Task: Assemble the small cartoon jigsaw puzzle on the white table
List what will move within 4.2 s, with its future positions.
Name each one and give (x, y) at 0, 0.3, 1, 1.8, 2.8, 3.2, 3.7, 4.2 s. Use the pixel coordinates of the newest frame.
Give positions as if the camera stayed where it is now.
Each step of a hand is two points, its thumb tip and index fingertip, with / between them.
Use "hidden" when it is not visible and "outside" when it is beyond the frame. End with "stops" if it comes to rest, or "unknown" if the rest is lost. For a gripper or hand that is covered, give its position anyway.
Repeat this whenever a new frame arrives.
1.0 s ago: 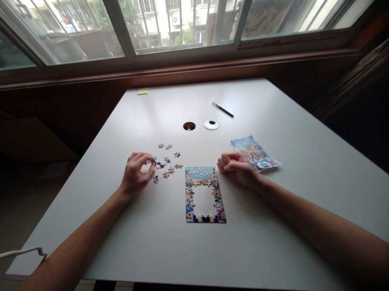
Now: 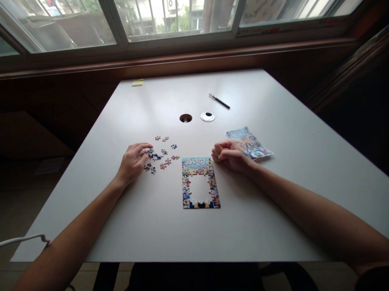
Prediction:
small reddish jigsaw piece: (175, 158) (175, 158) (175, 158) (179, 156) (188, 172) (194, 173) (192, 172) (187, 171)
left hand: (148, 153)/(153, 148) (150, 153)/(155, 150) (167, 162)/(168, 158) (177, 156)/(179, 160) (187, 172)/(189, 171) (190, 174)/(192, 174) (191, 173)/(191, 173) (186, 170)/(184, 173)
right hand: (219, 159)/(231, 156) (219, 159)/(231, 155) (218, 160)/(230, 157) (218, 162)/(230, 157) (198, 178)/(200, 172) (199, 177)/(198, 175) (201, 172)/(202, 173) (200, 175)/(201, 177)

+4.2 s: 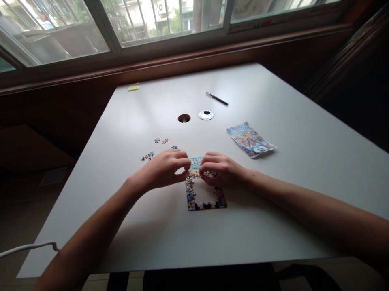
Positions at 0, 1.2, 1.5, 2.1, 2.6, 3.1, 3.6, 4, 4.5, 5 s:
small reddish jigsaw piece: (189, 172) (189, 174) (190, 177) stops
left hand: (188, 171)/(186, 174) (185, 174)/(184, 178) (186, 177)/(191, 182) (188, 181)/(192, 185) (188, 182)/(193, 185) (188, 183)/(193, 185) (190, 182)/(188, 186) (187, 176)/(190, 177) (149, 157)/(145, 162) (149, 155)/(146, 158)
right hand: (203, 175)/(204, 177) (201, 177)/(202, 178) (201, 177)/(201, 177) (202, 177)/(201, 179) (201, 178)/(199, 180) (201, 178)/(199, 179) (203, 173)/(200, 175) (209, 150)/(210, 157) stops

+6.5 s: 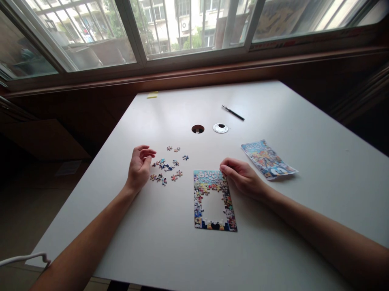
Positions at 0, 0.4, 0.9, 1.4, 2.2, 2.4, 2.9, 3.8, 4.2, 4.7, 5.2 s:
small multicolored jigsaw piece: (153, 177) (153, 177) (153, 177) (153, 177) (153, 177) (153, 177) (154, 177) (154, 173) (155, 170) stops
left hand: (152, 156)/(149, 149) (151, 161)/(153, 160) (155, 165)/(156, 164) (151, 168)/(153, 166) (150, 164)/(153, 163) (147, 166)/(150, 167) (154, 181)/(150, 178) (152, 175)/(152, 173) (151, 173)/(152, 171) (151, 169)/(152, 169) (153, 170)/(152, 169)

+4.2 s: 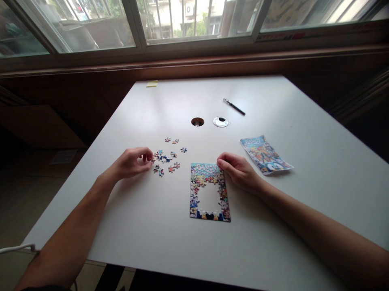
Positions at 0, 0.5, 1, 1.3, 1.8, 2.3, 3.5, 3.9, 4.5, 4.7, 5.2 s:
small multicolored jigsaw piece: (152, 161) (151, 157) (151, 158) (158, 163) (158, 163) (159, 166) (175, 171) (180, 171) (189, 175) (191, 176) (193, 178)
left hand: (148, 163)/(149, 162) (148, 159)/(149, 159) (151, 161)/(149, 160) (157, 166)/(155, 164) (156, 166)/(154, 164) (159, 168)/(160, 165) (174, 173)/(176, 171) (178, 174)/(180, 172) (188, 178)/(190, 175) (190, 179)/(191, 176) (192, 182)/(194, 177)
right hand: (219, 162)/(221, 169) (218, 161)/(220, 168) (218, 161)/(220, 168) (219, 161)/(220, 168) (219, 162)/(220, 169) (219, 161)/(220, 168) (218, 162)/(220, 168) (217, 162)/(219, 168) (214, 167)/(215, 171) (213, 170)/(214, 173) (201, 183)/(201, 175)

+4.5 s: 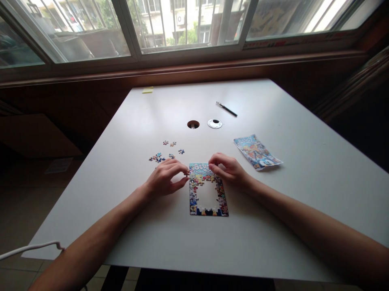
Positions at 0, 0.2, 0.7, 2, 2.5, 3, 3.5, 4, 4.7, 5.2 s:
small multicolored jigsaw piece: (188, 175) (189, 176) (192, 178) (200, 180) (207, 180) (206, 181) stops
left hand: (187, 178)/(188, 175) (189, 179)/(190, 175) (190, 181)/(192, 177) (187, 181)/(185, 182) (185, 181)/(183, 182) stops
right hand: (210, 166)/(211, 169) (209, 169)/(211, 172) (199, 181)/(199, 174) (202, 179)/(201, 175) (211, 182)/(211, 179) (211, 184)/(211, 181) (211, 183)/(210, 182) (210, 184)/(210, 182) (211, 183)/(209, 183) (210, 182)/(208, 185)

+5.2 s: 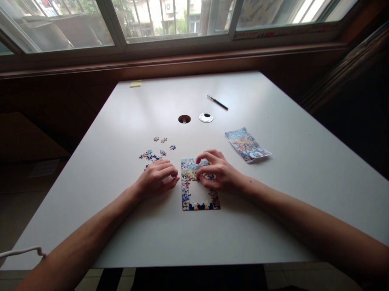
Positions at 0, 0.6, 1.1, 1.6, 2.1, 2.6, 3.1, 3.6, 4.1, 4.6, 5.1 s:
left hand: (176, 178)/(173, 180) (154, 160)/(156, 161) (149, 156)/(151, 157) (148, 153)/(153, 153) (147, 153)/(151, 146) (145, 153)/(148, 138) (162, 157)/(167, 142) (164, 158)/(167, 143) (164, 158)/(168, 144) (163, 158)/(167, 147) (162, 158)/(167, 149)
right hand: (201, 177)/(199, 179) (213, 153)/(212, 154) (214, 150)/(215, 147) (214, 151)/(217, 144) (214, 151)/(218, 142) (214, 151)/(218, 142) (212, 151)/(216, 142) stops

